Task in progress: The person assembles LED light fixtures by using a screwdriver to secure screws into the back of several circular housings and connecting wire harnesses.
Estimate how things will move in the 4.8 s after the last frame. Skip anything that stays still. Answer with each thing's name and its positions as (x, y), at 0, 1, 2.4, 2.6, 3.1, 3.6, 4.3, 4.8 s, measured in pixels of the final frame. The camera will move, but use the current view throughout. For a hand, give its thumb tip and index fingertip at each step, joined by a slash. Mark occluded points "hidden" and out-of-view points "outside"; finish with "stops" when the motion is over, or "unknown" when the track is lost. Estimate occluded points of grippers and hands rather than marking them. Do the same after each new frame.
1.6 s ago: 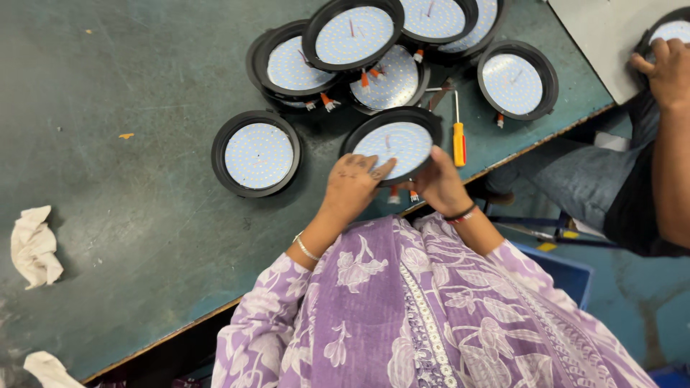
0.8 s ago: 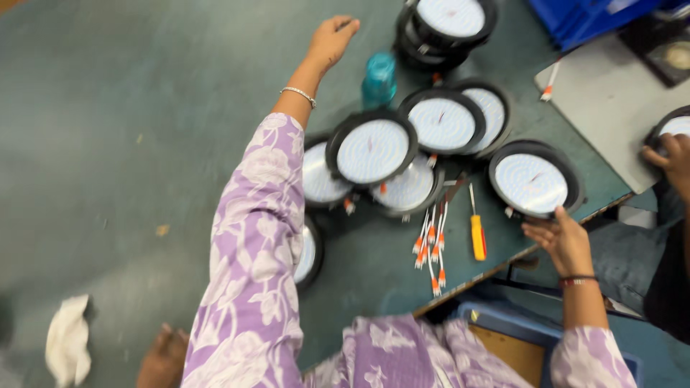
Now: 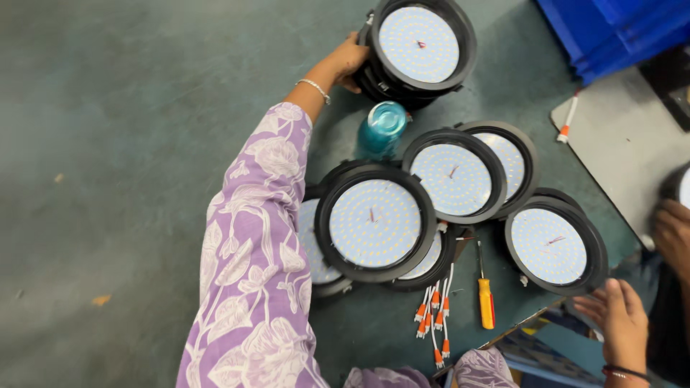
stack of black LED fixtures: (416, 52) (112, 207) (103, 317) stops
round black LED fixture: (339, 243) (339, 243) (323, 224) (327, 230) (399, 275) (385, 264) (383, 271) (382, 270)
yellow and red screwdriver: (485, 289) (485, 289) (487, 241) (463, 268) (453, 279) (418, 293) (415, 297) (412, 294)
left hand: (374, 50)/(364, 34) (129, 224)/(130, 219) (345, 252)/(333, 239) (350, 258)/(336, 246) (379, 256)/(358, 244) (373, 257)/(370, 240) (374, 267)/(371, 258) (374, 266)/(369, 260)
right hand: (612, 285)/(607, 282) (563, 222)/(563, 218) (496, 241)/(502, 233) (480, 269)/(478, 257) (454, 277)/(452, 267) (420, 296)/(419, 286) (416, 306)/(417, 298) (418, 306)/(416, 299)

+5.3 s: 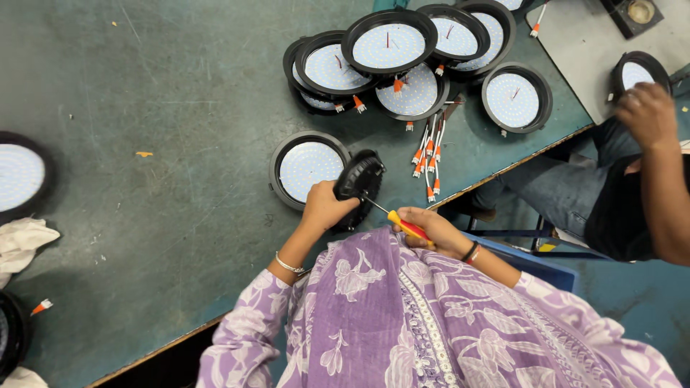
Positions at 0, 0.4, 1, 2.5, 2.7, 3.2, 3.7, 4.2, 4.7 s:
round black LED fixture: (358, 190) (335, 170) (343, 174) (342, 175) (341, 175) (342, 175) (339, 175) (340, 177) (345, 175)
yellow and red screwdriver: (397, 220) (470, 167) (472, 148) stops
white wire with orange connector: hidden hidden hidden (397, 170) (394, 171) (390, 181) (389, 178) (380, 174) (380, 181)
left hand: (357, 201)/(350, 193) (337, 179)/(329, 172) (344, 183)/(335, 176) (343, 186)/(337, 178) (343, 186)/(337, 178) (343, 186)/(336, 181) (341, 185)/(335, 179) (341, 186)/(335, 181) (349, 185)/(343, 179)
right hand: (403, 215)/(397, 224) (461, 179)/(463, 174) (428, 160)/(421, 156) (364, 178)/(366, 176) (362, 179)/(367, 179) (359, 182)/(365, 184) (362, 179)/(368, 182) (359, 179)/(363, 181) (362, 186)/(365, 180)

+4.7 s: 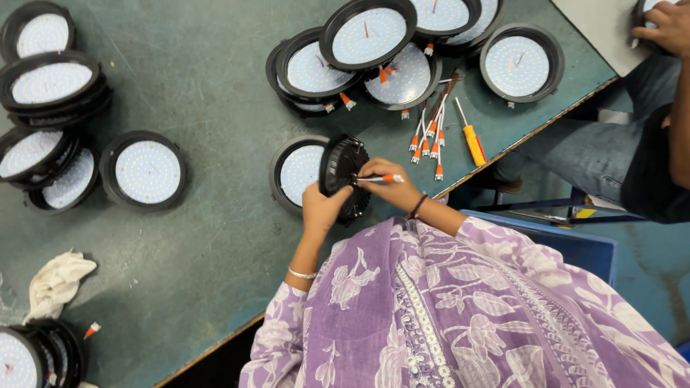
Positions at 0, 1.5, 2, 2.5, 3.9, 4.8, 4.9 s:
round black LED fixture: (345, 178) (524, 54) stops
round black LED fixture: (303, 174) (343, 178) (341, 179) (340, 182) (346, 180) (341, 177) (342, 176)
yellow and red screwdriver: (470, 134) (470, 123) (390, 188) (375, 192) (342, 193) (387, 162) (383, 160)
white wire with orange connector: (379, 179) (518, 92) stops
left hand: (348, 188)/(343, 182) (328, 178)/(323, 178) (342, 194)/(333, 174) (342, 194)/(335, 186) (344, 195)/(337, 189) (342, 187)/(335, 185) (342, 187)/(335, 185)
right hand: (363, 186)/(365, 179) (469, 139)/(479, 120) (407, 197)/(404, 189) (401, 199)/(399, 191) (400, 203)/(385, 194) (409, 184)/(408, 177) (409, 175)/(407, 170)

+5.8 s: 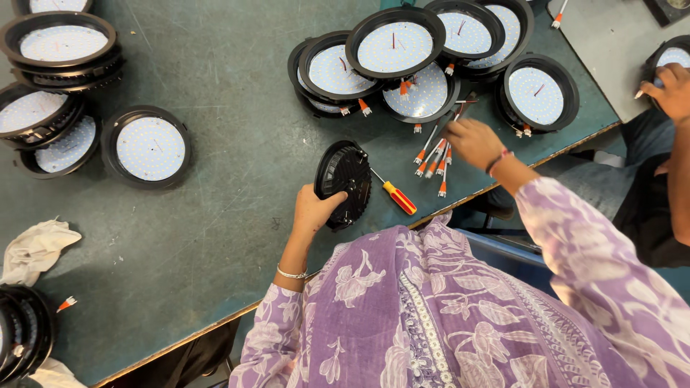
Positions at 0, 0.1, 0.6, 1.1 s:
white wire with orange connector: (448, 149) (445, 168) (400, 187) (396, 189)
right hand: (452, 143)/(446, 136) (442, 155)/(442, 147) (368, 191)/(368, 190) (365, 191)/(369, 196)

